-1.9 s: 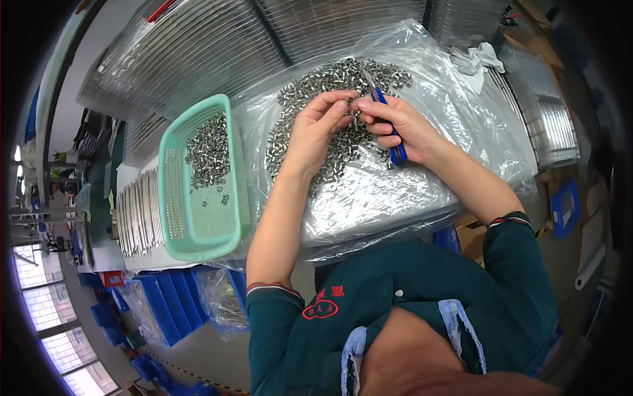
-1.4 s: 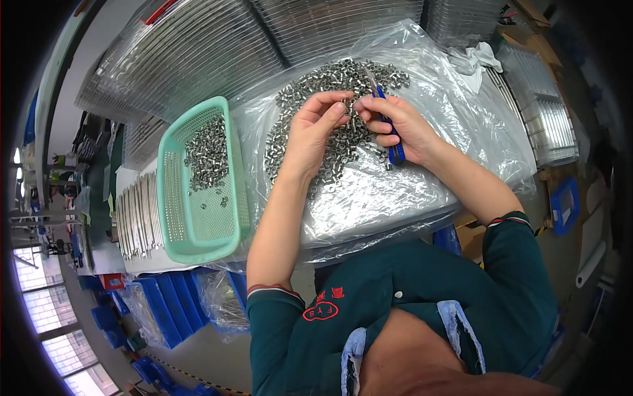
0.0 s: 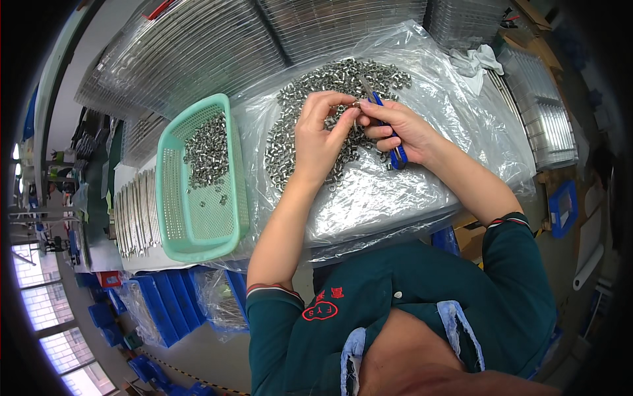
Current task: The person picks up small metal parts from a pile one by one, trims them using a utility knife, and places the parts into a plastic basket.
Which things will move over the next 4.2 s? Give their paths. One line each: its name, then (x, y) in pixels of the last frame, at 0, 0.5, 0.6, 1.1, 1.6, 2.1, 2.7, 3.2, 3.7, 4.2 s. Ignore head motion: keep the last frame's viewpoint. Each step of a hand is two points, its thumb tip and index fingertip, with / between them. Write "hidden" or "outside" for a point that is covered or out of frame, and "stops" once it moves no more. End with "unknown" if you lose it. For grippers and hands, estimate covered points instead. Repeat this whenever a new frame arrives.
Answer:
left hand: (353, 110)/(348, 100) (355, 112)/(343, 96) (354, 111)/(343, 95) (358, 114)/(350, 101) (237, 91)/(254, 74) (329, 113)/(323, 107) (344, 109)/(333, 85) (356, 114)/(344, 77) (344, 103)/(339, 96) (353, 111)/(352, 96)
right hand: (365, 101)/(366, 113) (365, 102)/(352, 104) (365, 101)/(351, 103) (365, 100)/(361, 113) (372, 90)/(358, 106) (379, 79)/(364, 94) (362, 103)/(354, 107) (361, 101)/(356, 111) (367, 95)/(357, 110) (366, 100)/(366, 112)

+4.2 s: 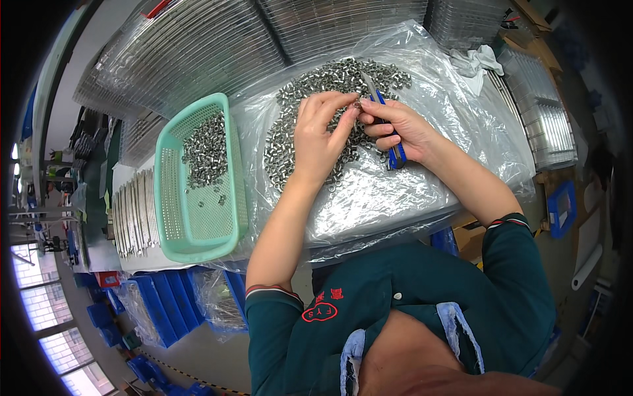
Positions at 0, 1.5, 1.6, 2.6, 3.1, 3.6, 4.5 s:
left hand: (354, 111)/(353, 96) (261, 90)/(263, 84) (274, 88)/(276, 84) (351, 110)/(355, 101) (319, 107)/(313, 100) (354, 115)/(351, 104) (353, 112)/(350, 100)
right hand: (366, 100)/(367, 112) (372, 90)/(355, 99) (373, 88)/(357, 97) (363, 103)/(365, 112) (367, 98)/(353, 110) (366, 100)/(366, 112) (366, 101)/(362, 109)

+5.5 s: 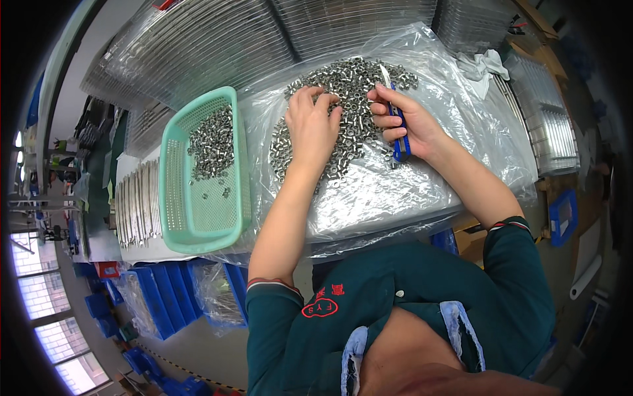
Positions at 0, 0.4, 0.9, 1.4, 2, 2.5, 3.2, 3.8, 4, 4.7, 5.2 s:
left hand: (341, 109)/(335, 99) (341, 107)/(336, 100) (357, 105)/(356, 94) (346, 103)/(336, 86) (361, 107)/(360, 96) (361, 108)/(360, 98) (359, 108)/(355, 95) (311, 93)/(304, 87) (314, 101)/(306, 97) (356, 106)/(348, 75) (330, 94)/(327, 84)
right hand: (381, 86)/(371, 98) (378, 90)/(367, 101) (371, 99)/(371, 107) (374, 93)/(362, 104) (373, 98)/(371, 108) (372, 99)/(372, 108) (372, 98)/(367, 107) (379, 88)/(369, 99) (377, 89)/(368, 101) (370, 98)/(367, 108) (374, 93)/(357, 104)

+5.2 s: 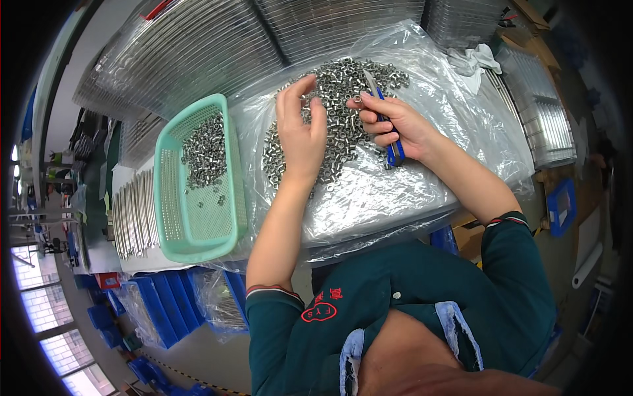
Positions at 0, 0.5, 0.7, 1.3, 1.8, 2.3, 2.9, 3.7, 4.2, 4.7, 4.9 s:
left hand: (320, 97)/(317, 86) (352, 110)/(350, 99) (351, 109)/(348, 98) (350, 108)/(343, 94) (249, 98)/(253, 85) (296, 109)/(287, 105) (344, 109)/(336, 77) (335, 103)/(331, 91) (353, 112)/(348, 100) (352, 112)/(343, 96) (353, 113)/(344, 96)
right hand: (366, 93)/(349, 105) (364, 98)/(364, 110) (363, 99)/(363, 110) (364, 99)/(357, 103) (369, 93)/(355, 101) unknown

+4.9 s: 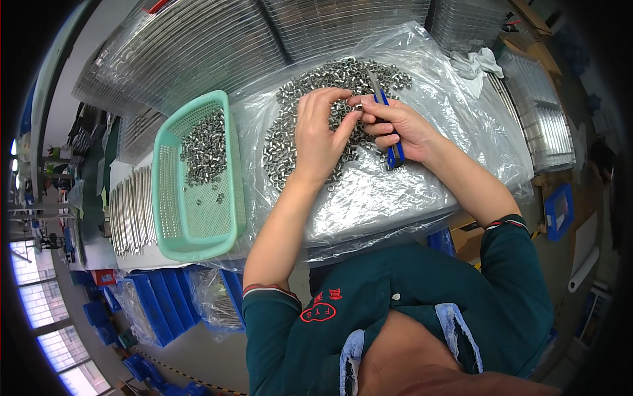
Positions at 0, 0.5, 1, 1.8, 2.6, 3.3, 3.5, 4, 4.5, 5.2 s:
blue utility knife: (386, 119) (385, 118) (386, 118) (383, 120) (384, 120) (384, 120) (384, 120) (386, 120) (387, 121) (396, 105)
small metal part: hidden hidden hidden (355, 107) (355, 104) (356, 106) (355, 105) (358, 105) (258, 87) hidden
left hand: (355, 114)/(346, 97) (207, 115)/(234, 90) (307, 107)/(300, 103) (353, 113)/(344, 80) (352, 111)/(346, 100) (352, 111)/(351, 102) (352, 112)/(349, 101) (356, 113)/(352, 101) (267, 92)/(274, 80) (353, 118)/(348, 107)
right hand: (367, 101)/(352, 105) (367, 97)/(349, 104) (366, 98)/(350, 104) (362, 102)/(359, 114) (365, 100)/(364, 113) stops

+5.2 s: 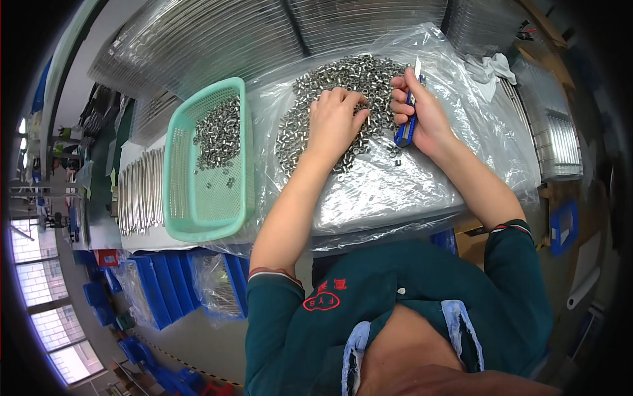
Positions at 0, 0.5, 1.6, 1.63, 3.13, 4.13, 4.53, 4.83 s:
blue utility knife: (410, 103) (399, 114) stops
left hand: (368, 113)/(364, 102) (363, 99)/(361, 85) (363, 103)/(363, 90) (366, 105)/(364, 91) (372, 106)/(376, 89) (370, 104)/(368, 93) (248, 84)/(257, 70) (336, 96)/(335, 86)
right hand: (411, 70)/(393, 82) (381, 93)/(372, 103) (381, 95)/(371, 108) (381, 95)/(373, 109) (380, 96)/(384, 110) (380, 96)/(383, 108) (385, 91)/(369, 97) (386, 89)/(371, 96)

